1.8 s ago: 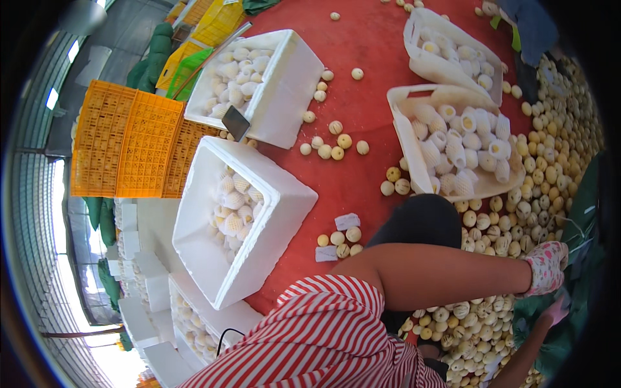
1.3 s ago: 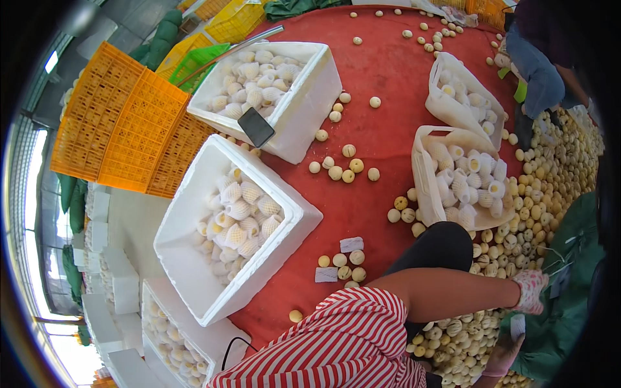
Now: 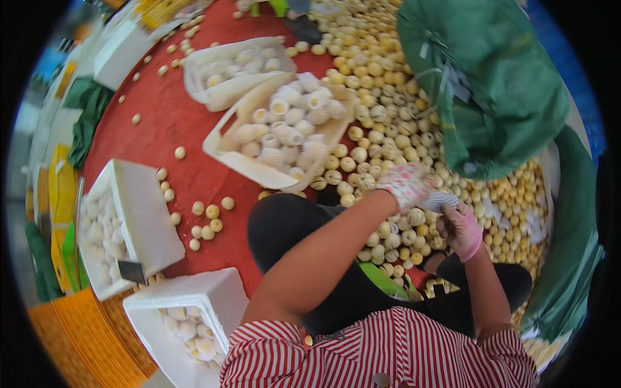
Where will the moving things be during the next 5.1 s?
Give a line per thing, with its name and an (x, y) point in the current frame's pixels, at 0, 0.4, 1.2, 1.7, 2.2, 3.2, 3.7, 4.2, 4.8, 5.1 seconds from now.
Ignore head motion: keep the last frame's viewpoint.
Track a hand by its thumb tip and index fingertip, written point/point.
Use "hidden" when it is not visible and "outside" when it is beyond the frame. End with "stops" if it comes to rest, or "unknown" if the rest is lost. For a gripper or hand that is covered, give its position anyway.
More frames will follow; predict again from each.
white foam net sleeve: (440, 202) (450, 221) (437, 227) (433, 230) (429, 232) (462, 192) (449, 230) (443, 220) (419, 206) (351, 139)
striped yellow pepino melon: hidden hidden hidden hidden hidden (441, 198) (458, 236) (445, 229) (418, 207) (351, 140)
striped yellow pepino melon: hidden hidden hidden hidden hidden (424, 205) (427, 247) (420, 239) (411, 230) (355, 172)
left hand: (428, 180)/(417, 177) (366, 164)/(356, 156) (386, 145)/(384, 130) (383, 132)/(376, 118) (379, 136)/(386, 119) (439, 185)/(437, 196) (442, 253)/(449, 225) (433, 229)/(424, 221) (425, 207)/(410, 191) (343, 134)/(348, 130)
right hand: (445, 207)/(438, 205) (453, 225)/(446, 227) (443, 236)/(433, 231) (438, 240)/(430, 235) (433, 242)/(425, 236) (450, 218)/(456, 201) (480, 242)/(460, 237) (447, 237)/(453, 218) (446, 241)/(444, 218) (454, 225)/(450, 212)

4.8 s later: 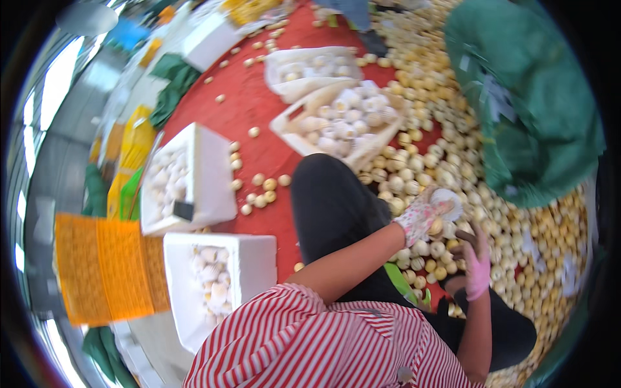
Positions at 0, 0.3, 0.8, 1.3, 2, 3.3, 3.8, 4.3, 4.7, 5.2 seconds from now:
white foam net sleeve: (446, 204) (385, 128) (204, 206) hidden hidden hidden hidden hidden hidden hidden
striped yellow pepino melon: (445, 205) (385, 129) hidden hidden hidden hidden hidden hidden hidden hidden
striped yellow pepino melon: (436, 226) (386, 157) (219, 215) (282, 156) (477, 223) (511, 162) (504, 120) (513, 129) (487, 179) (488, 220)
white foam net sleeve: hidden hidden hidden hidden hidden hidden hidden (505, 128) (489, 164) (483, 200)
left hand: (449, 203)/(442, 190) (377, 122)/(384, 121) (208, 194)/(215, 189) (287, 146)/(289, 139) (418, 195)/(429, 189) (473, 107)/(472, 101) (479, 139)/(479, 135) (475, 140)/(470, 135) (478, 165)/(472, 155) (470, 192)/(477, 186)
right hand: (466, 244)/(471, 223) (481, 233)/(482, 222) (478, 240)/(480, 230) (466, 227)/(466, 218) (472, 230)/(479, 211) (508, 162)/(514, 161) (505, 116)/(505, 119) (512, 125)/(515, 129) (486, 182)/(493, 174) (482, 227)/(485, 209)

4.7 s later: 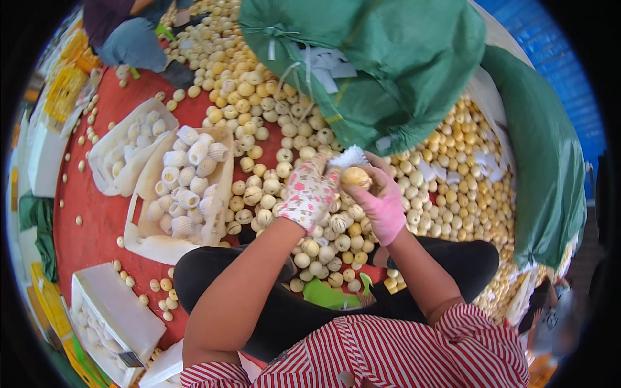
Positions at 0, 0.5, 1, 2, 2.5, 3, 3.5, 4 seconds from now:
striped yellow pepino melon: (355, 178) (378, 226) (378, 250) (328, 236) (341, 231) hidden hidden hidden
white foam net sleeve: (349, 158) (361, 207) (359, 249) (331, 234) (341, 228) (298, 180) (141, 322) hidden
left hand: (337, 168)/(325, 156) (343, 207)/(348, 194) (349, 234)/(363, 224) (336, 242)/(335, 223) (349, 236)/(346, 219) (303, 183)/(294, 171) (130, 323)/(127, 317) (79, 348)/(79, 338)
right hand: (355, 187)/(360, 166) (376, 240)/(368, 216) (390, 273)/(375, 213) (402, 192)/(406, 189) (396, 186)/(409, 190) (399, 174)/(388, 174) (371, 195)/(363, 199) (376, 203)/(369, 206)

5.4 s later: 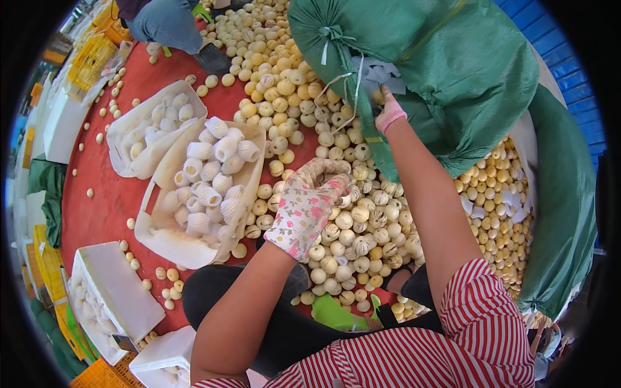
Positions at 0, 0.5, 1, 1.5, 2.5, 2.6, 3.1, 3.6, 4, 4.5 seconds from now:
pale yellow pepino melon: (378, 95) (399, 184) (385, 249) (402, 260) (388, 243) (353, 221) hidden hidden hidden hidden
white foam net sleeve: hidden (384, 161) (368, 220) (370, 246) (396, 275) (392, 268) (374, 241) (369, 228) (376, 231) (393, 229)
left hand: (346, 177)/(347, 169) (348, 177)/(330, 157) (357, 218)/(352, 200) (345, 217)/(362, 217) (393, 272)/(393, 267) (392, 263)/(390, 260) (369, 246)/(364, 243) (367, 231)/(360, 228) (374, 234)/(367, 229) (389, 246)/(382, 235)
right hand: (387, 84)/(378, 91) (396, 192)/(394, 172) (375, 265)/(384, 234) (421, 269)/(388, 242) (399, 236)/(364, 236) (360, 220)/(347, 212) (345, 149)/(341, 130) (352, 156)/(355, 140) (347, 156)/(353, 146) (312, 126)/(307, 118)

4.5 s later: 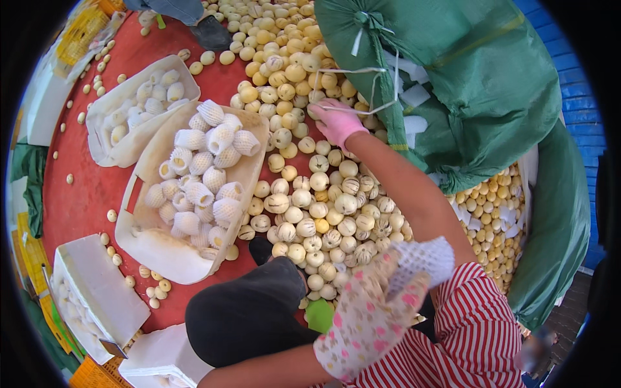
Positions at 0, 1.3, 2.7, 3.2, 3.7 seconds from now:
white foam net sleeve: (421, 265) (432, 269) (340, 205) (375, 216) (411, 300)
striped yellow pepino melon: hidden hidden (374, 185) (383, 238) (392, 302)
striped yellow pepino melon: hidden hidden (387, 214) (390, 274) (404, 312)
left hand: (418, 285)/(408, 269) (416, 280)/(397, 250) (341, 213)/(324, 188) (394, 256)/(384, 209) (396, 331)/(406, 285)
right hand: (321, 119)/(316, 110) (307, 114)/(301, 91) (400, 184)/(374, 169) (419, 238)/(393, 202) (413, 292)/(391, 278)

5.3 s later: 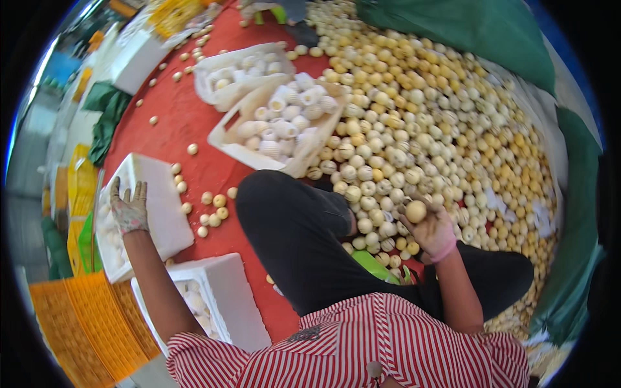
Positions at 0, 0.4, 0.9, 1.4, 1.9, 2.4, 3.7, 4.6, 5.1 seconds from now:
striped yellow pepino melon: (415, 210) (433, 221) (437, 217) (462, 201) (480, 187) (425, 202) (431, 209) (436, 208) (419, 211)
white foam net sleeve: hidden hidden hidden (484, 199) (481, 179) (412, 182) hidden (433, 194) (419, 209)
left hand: (116, 182)/(117, 175) (212, 124)/(215, 115) (238, 188)/(237, 184) (408, 135)/(411, 127) (393, 143)/(390, 131) (404, 182)/(404, 173) (429, 211)/(435, 199) (429, 224)/(442, 200) (417, 216)/(420, 193)
right hand: (429, 202)/(413, 194) (446, 222)/(437, 211) (434, 218)/(435, 212) (487, 201)/(486, 211) (478, 183)/(483, 190) (419, 209)/(428, 195) (438, 232)/(438, 208) (436, 232)/(453, 199) (422, 232)/(434, 206)

